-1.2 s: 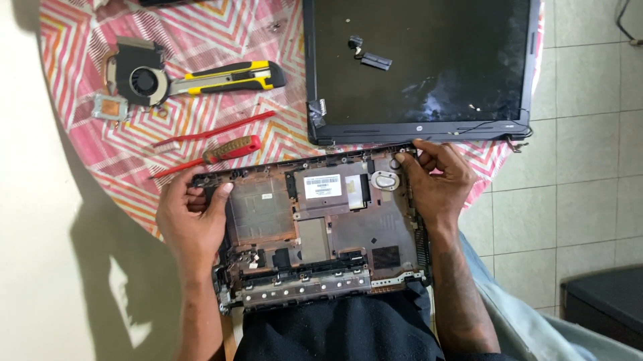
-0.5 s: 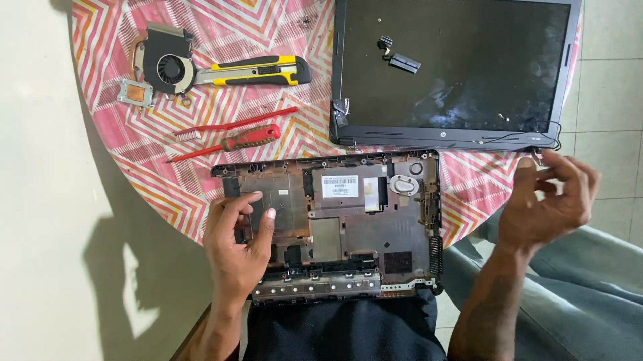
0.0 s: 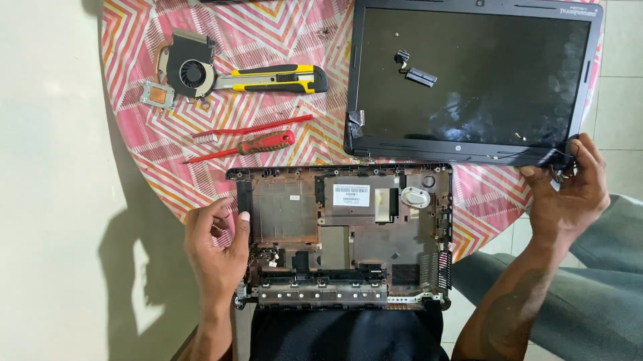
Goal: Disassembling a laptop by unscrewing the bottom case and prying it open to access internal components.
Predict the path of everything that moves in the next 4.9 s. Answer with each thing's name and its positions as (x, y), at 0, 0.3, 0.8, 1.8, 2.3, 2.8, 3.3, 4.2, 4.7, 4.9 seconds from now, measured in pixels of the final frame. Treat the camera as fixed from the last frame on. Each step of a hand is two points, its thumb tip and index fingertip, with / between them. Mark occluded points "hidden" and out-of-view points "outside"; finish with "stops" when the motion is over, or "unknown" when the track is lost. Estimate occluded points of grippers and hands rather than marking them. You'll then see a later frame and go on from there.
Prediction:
left hand: (244, 215)/(232, 200) (247, 212)/(226, 191) (244, 209)/(225, 188) (229, 238)/(221, 223) (227, 255)/(218, 236) (257, 221)/(253, 204) (361, 155)/(353, 140) (364, 150)/(359, 147) (318, 172)/(316, 165) (335, 169)/(337, 159)
right hand: (524, 163)/(571, 146) (541, 155)/(573, 142) (546, 163)/(587, 145) (361, 169)/(362, 144) (362, 168)/(359, 149) (358, 169)/(354, 143) (382, 166)/(382, 154) (380, 161)/(385, 161) (377, 164)/(384, 159) (374, 165)/(377, 153)

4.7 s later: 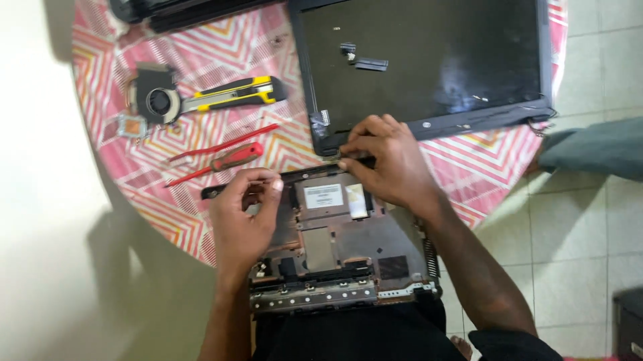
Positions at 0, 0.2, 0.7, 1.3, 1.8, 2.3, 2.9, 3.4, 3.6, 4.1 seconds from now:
left hand: (279, 181)/(277, 175) (298, 176)/(298, 166) (320, 158)/(323, 151) (312, 156)/(322, 147) (322, 149)/(325, 149) (321, 152)/(324, 147) (321, 154)/(324, 151) (278, 193)/(279, 175) (227, 229)/(223, 217) (205, 236)/(191, 218)
right hand: (341, 164)/(347, 158) (340, 165)/(341, 153) (335, 157)/(332, 147) (332, 153)/(331, 150) (333, 147)/(337, 153) (333, 148)/(334, 152) (331, 154)/(331, 157) (338, 161)/(331, 149) (354, 99)/(352, 81) (350, 36)/(356, 15)

